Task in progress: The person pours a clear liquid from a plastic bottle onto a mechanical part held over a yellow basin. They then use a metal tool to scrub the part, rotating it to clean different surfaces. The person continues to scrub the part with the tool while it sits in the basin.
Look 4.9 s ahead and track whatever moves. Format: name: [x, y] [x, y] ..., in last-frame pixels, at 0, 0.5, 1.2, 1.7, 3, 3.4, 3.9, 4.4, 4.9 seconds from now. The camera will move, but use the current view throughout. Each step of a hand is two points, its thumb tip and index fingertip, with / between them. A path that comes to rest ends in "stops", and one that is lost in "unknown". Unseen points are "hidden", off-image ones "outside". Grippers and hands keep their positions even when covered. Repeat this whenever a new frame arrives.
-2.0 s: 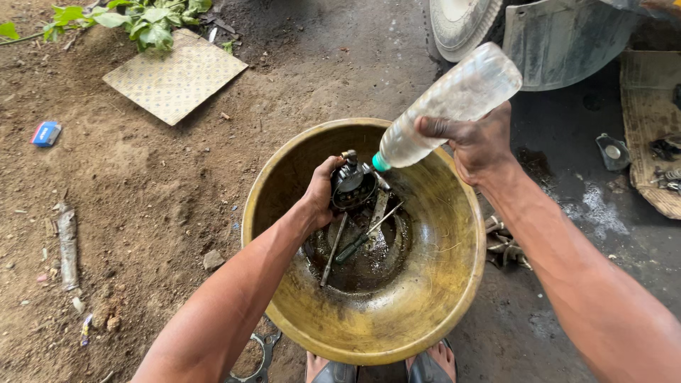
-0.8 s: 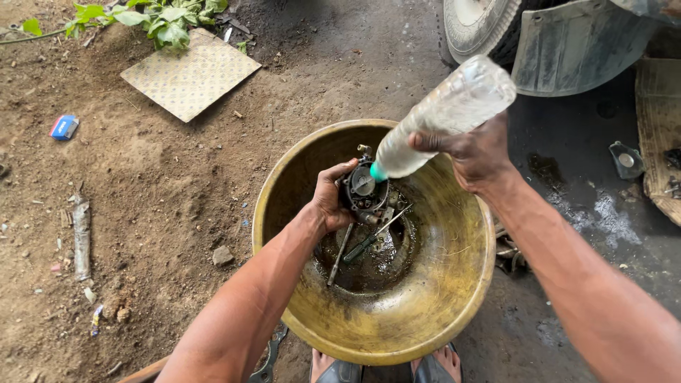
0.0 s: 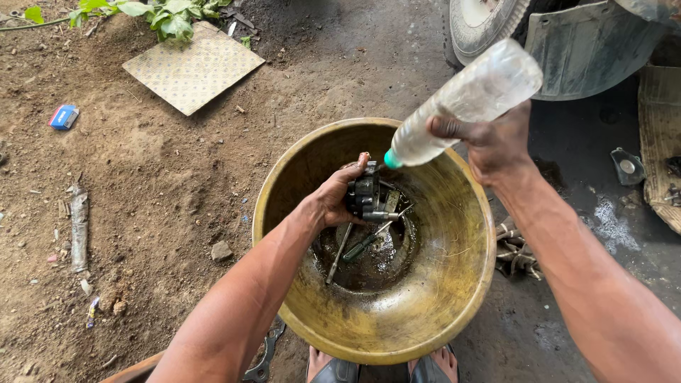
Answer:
clear plastic bottle with green cap: [465, 102] [461, 103] [461, 115] [460, 122] [465, 113] stops
round black metal pump housing: [365, 196] [363, 183] [368, 190] [365, 180] [375, 189] [376, 192] [380, 192] [380, 197] [383, 188]
left hand: [360, 157]/[372, 177] [352, 152]/[367, 183] [375, 183]/[364, 162] [385, 190]/[351, 160] [368, 173]/[360, 163] [366, 180]/[376, 164] [379, 163]/[366, 176] [372, 181]/[366, 172] [376, 175]/[378, 184]
right hand: [437, 114]/[460, 76] [434, 114]/[449, 87] [435, 126]/[458, 94] [433, 139]/[449, 104] [438, 121]/[454, 97] [434, 121]/[454, 99] [433, 128]/[453, 100] [433, 122]/[452, 101] [436, 122]/[456, 102]

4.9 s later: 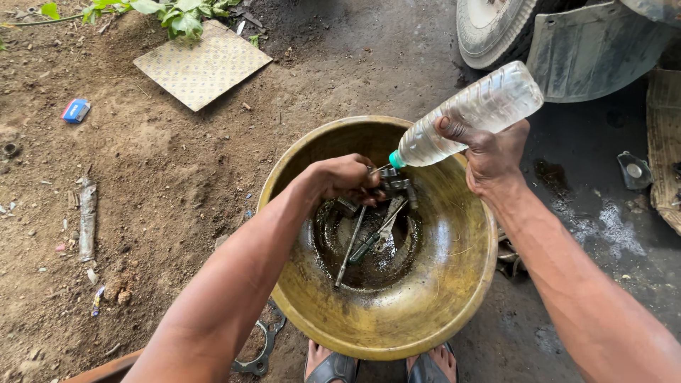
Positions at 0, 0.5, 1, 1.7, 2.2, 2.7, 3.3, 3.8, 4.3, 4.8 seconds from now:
clear plastic bottle with green cap: [468, 114] [467, 116] [471, 132] [497, 135] [495, 113] [489, 128] [475, 132] [469, 139] stops
round black metal pump housing: [385, 186] [387, 185] [397, 210] [392, 206] stops
left hand: [379, 173]/[380, 182] [389, 168]/[383, 177] [400, 204]/[396, 194] [418, 177]/[394, 178] [392, 153]/[392, 184] [367, 187]/[380, 181] [365, 221]/[381, 188] [361, 204]/[361, 206] [363, 208]/[375, 205] [367, 213]/[376, 204]
right hand: [440, 120]/[460, 101] [436, 128]/[454, 107] [444, 144]/[457, 124] [472, 142]/[484, 122] [465, 121]/[484, 97] [459, 140]/[474, 120] [448, 138]/[463, 120] [442, 148]/[457, 129] stops

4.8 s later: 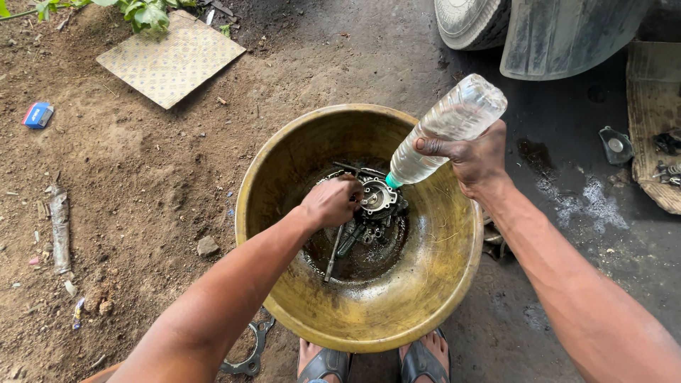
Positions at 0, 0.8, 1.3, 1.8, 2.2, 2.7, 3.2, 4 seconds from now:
clear plastic bottle with green cap: [447, 131] [449, 124] [460, 125] [441, 134] [486, 103] [455, 97] [449, 101] [450, 102]
round black metal pump housing: [375, 198] [375, 198] [379, 197] [384, 196] [385, 187] [362, 179] [356, 177] [349, 171]
left hand: [351, 206]/[360, 197] [334, 213]/[363, 191] [394, 217]/[372, 173] [397, 221]/[377, 174] [382, 164]/[382, 174] [362, 153]/[361, 168] [347, 147]/[360, 170] [337, 151]/[366, 165]
right hand: [419, 142]/[432, 119] [419, 138]/[435, 118] [427, 139]/[442, 114] [408, 156]/[422, 125] [452, 115]/[470, 88] [418, 111]/[445, 72] [414, 112]/[441, 67] [420, 120]/[444, 68]

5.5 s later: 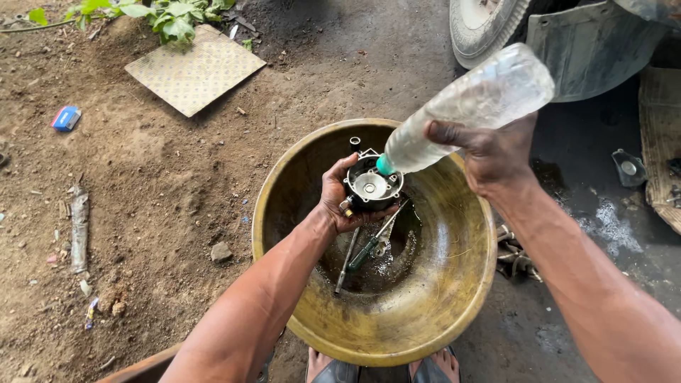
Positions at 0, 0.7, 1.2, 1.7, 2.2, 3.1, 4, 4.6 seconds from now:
clear plastic bottle with green cap: [468, 109] [463, 114] [453, 112] [444, 124] [452, 121] [505, 95] [481, 98] [477, 94]
round black metal pump housing: [373, 182] [378, 185] [375, 184] [366, 190] [366, 191] [359, 184] [364, 175] [370, 170]
left hand: [354, 154]/[389, 167] [360, 146]/[384, 168] [352, 157]/[382, 167] [359, 157]/[365, 179] [369, 163]/[378, 178] [348, 148]/[377, 165] [352, 146]/[375, 162] [371, 147]/[385, 162]
right hand: [436, 121]/[467, 79] [431, 129]/[461, 83] [420, 117]/[446, 90] [408, 148]/[434, 109] [416, 147]/[440, 109] [468, 108]/[494, 77] [448, 110]/[471, 75] [441, 102]/[469, 71]

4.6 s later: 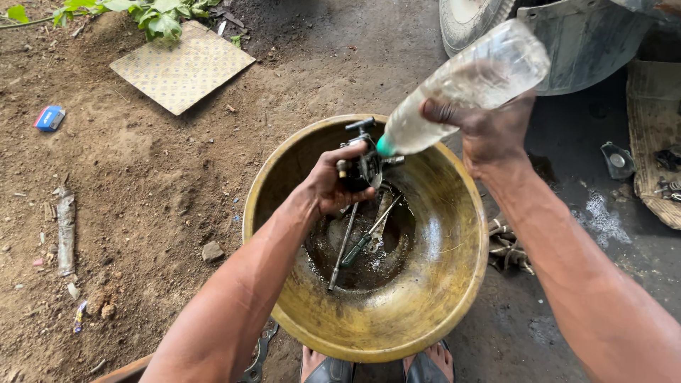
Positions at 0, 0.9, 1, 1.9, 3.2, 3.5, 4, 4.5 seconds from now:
clear plastic bottle with green cap: [465, 88] [473, 88] [483, 76] [458, 92] [480, 83] [483, 84] [494, 75] [469, 88]
round black metal pump housing: [361, 167] [364, 170] [363, 172] [366, 178] [375, 176] [373, 176] [376, 178] [366, 177]
left hand: [361, 144]/[375, 159] [382, 173]/[362, 155] [377, 176]/[363, 161] [371, 209]/[360, 155] [374, 207]/[385, 182] [381, 204]/[383, 167] [387, 197]/[380, 172] [359, 136]/[377, 164]
right hand: [429, 96]/[457, 64] [432, 107]/[464, 59] [440, 92]/[471, 53] [420, 107]/[452, 57] [439, 103]/[465, 61] [444, 103]/[470, 66] [453, 90]/[483, 52] [426, 104]/[460, 60]

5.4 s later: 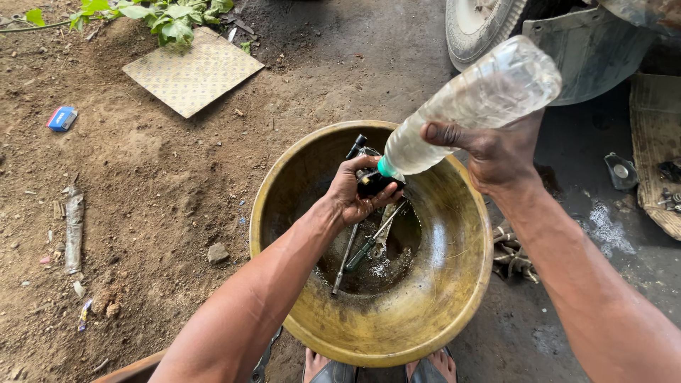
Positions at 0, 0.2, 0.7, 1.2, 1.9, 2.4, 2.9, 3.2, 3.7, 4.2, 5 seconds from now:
clear plastic bottle with green cap: [470, 106] [468, 109] [465, 108] [497, 97] [469, 112] [459, 114] [452, 118] [454, 117] [445, 124] [437, 137] [480, 114]
round black metal pump housing: [376, 176] [379, 177] [379, 177] [372, 170] [387, 192] [385, 188] [380, 190] [379, 191] [382, 194] [382, 192] [380, 183]
left hand: [377, 159]/[386, 164] [375, 152]/[396, 172] [367, 150]/[396, 166] [348, 154]/[376, 156] [370, 164]/[394, 181] [366, 169]/[389, 178] [369, 161]/[378, 164] [369, 161]/[377, 167] [368, 165]/[380, 167] [370, 162]/[378, 163] [367, 163]/[390, 169]
right hand: [435, 132]/[469, 76] [428, 134]/[455, 97] [428, 130]/[460, 86] [456, 106]/[486, 78] [420, 127]/[459, 85] [425, 122]/[445, 96] [420, 127]/[439, 102] [423, 124]/[448, 90] [408, 139]/[429, 110] [404, 151]/[420, 122] [474, 98]/[467, 99]

